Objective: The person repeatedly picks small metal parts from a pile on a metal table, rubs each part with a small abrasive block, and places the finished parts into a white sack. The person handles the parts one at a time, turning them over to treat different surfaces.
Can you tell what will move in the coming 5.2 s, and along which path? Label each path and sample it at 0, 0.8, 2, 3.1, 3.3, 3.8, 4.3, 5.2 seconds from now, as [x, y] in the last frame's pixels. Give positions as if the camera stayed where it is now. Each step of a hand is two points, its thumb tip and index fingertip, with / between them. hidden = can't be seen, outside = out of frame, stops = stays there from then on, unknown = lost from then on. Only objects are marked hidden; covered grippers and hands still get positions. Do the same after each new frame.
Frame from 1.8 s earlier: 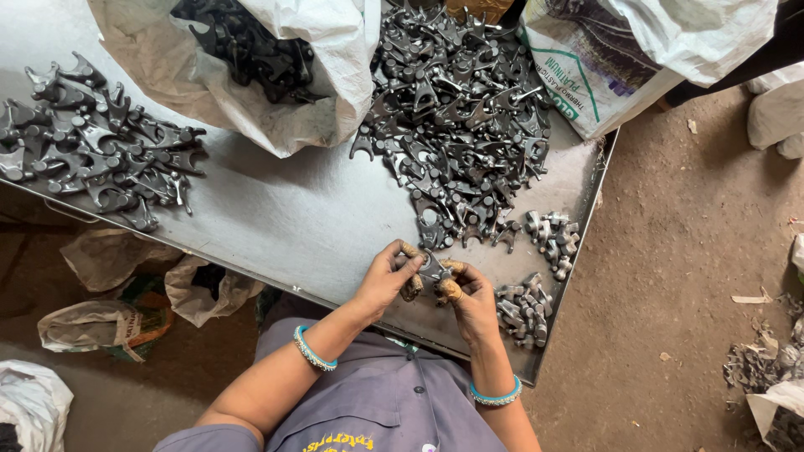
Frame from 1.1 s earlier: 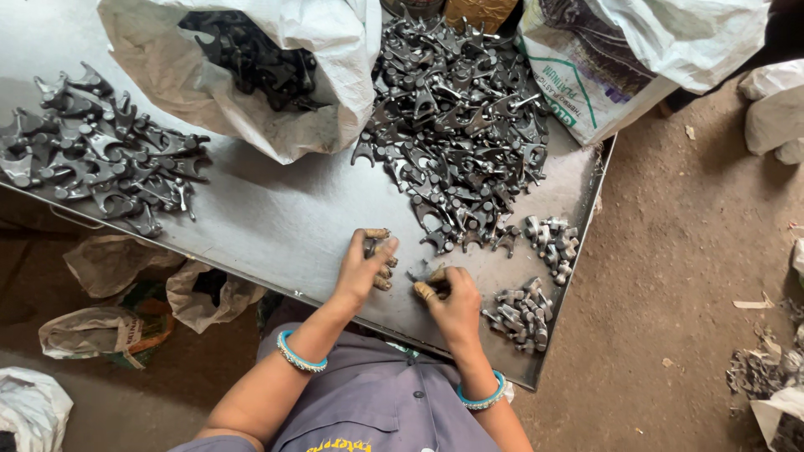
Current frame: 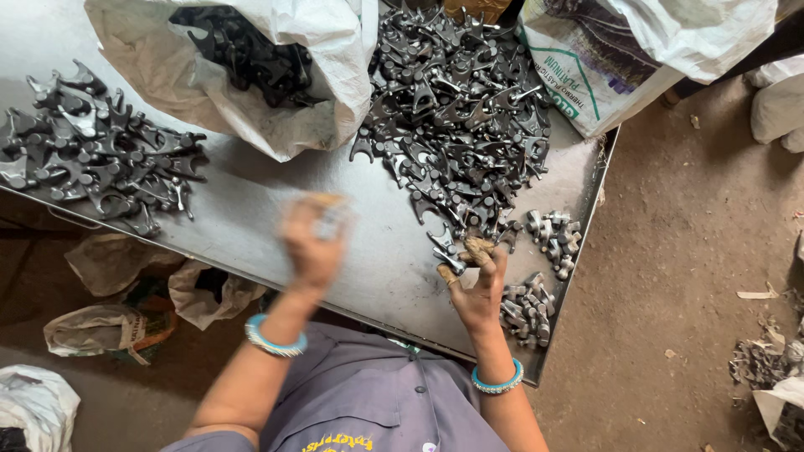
bunch of dark forked metal parts: [467, 257] [431, 273] [392, 244] [385, 232] [385, 239] [400, 250] [390, 249] [416, 284]
forked metal part: [443, 245] [443, 245] [460, 260] hidden hidden hidden hidden hidden
forked metal part: hidden hidden hidden [461, 224] [466, 245] [431, 278] [447, 268] [446, 265]
left hand: [351, 215]/[343, 201] [427, 253]/[424, 261] [409, 229]/[412, 224] [379, 193]/[400, 205] [385, 205]/[397, 213] [412, 237]/[414, 234] [402, 232]/[401, 231] [430, 252]/[433, 255]
right hand: [440, 267]/[470, 244] [445, 289]/[451, 265] [475, 256]/[465, 254] [445, 237]/[467, 211] [452, 254]/[470, 239] [445, 294]/[460, 277] [441, 282]/[453, 274] [440, 263]/[443, 256]

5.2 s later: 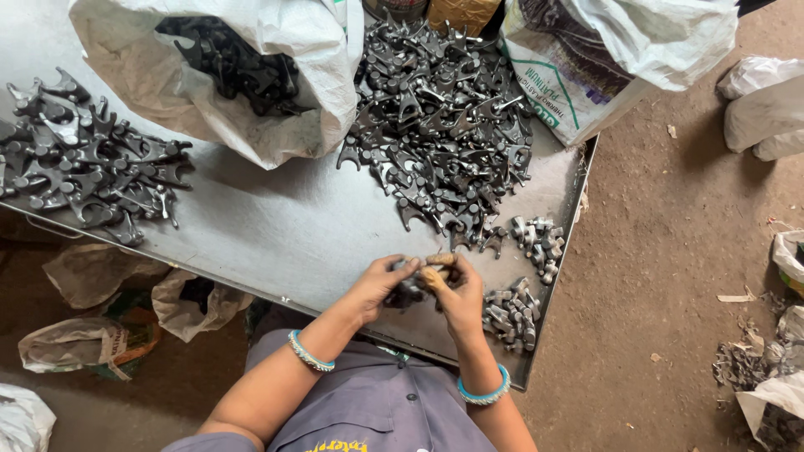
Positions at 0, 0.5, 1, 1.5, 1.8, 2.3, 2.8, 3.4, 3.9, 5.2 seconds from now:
bunch of dark forked metal parts: [404, 291] [167, 54] hidden hidden hidden hidden hidden hidden hidden hidden
forked metal part: hidden hidden [420, 254] [429, 273] [419, 271] [431, 290] [453, 284] [442, 281] [414, 288] [414, 288]
cluster of shiny forked metal parts: hidden hidden [397, 184] [418, 222] [418, 226] [423, 223] [422, 221] [417, 213] stops
left hand: [417, 259]/[421, 262] [168, 21]/[162, 19] [400, 209]/[390, 154] [410, 242]/[406, 200] [395, 242]/[390, 213] [408, 279]/[412, 231] [415, 250]/[412, 207] [412, 267]/[417, 268] [401, 260]/[392, 240] [372, 223]/[385, 238]
right hand: [427, 270]/[431, 263] [425, 226]/[431, 195] [421, 264]/[428, 241] [428, 292]/[438, 273] [413, 285]/[420, 262] [415, 313]/[451, 290] [460, 295]/[475, 275] [467, 272]/[454, 276] [421, 269]/[437, 255] [414, 261]/[437, 242]

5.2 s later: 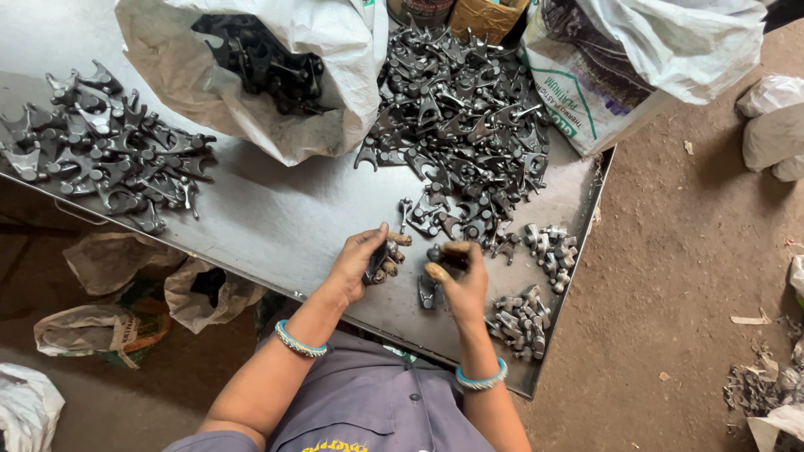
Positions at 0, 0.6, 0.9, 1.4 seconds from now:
forked metal part: [427, 291] [427, 291] [430, 295] [451, 288]
bunch of dark forked metal parts: [381, 260] [405, 278] [368, 249] [402, 277]
left hand: [385, 225]/[397, 240] [399, 233]/[426, 255] [363, 211]/[383, 224] [412, 244]/[423, 252]
right hand: [425, 264]/[448, 247] [440, 282]/[448, 264] [409, 304]/[442, 291] [467, 275]/[462, 278]

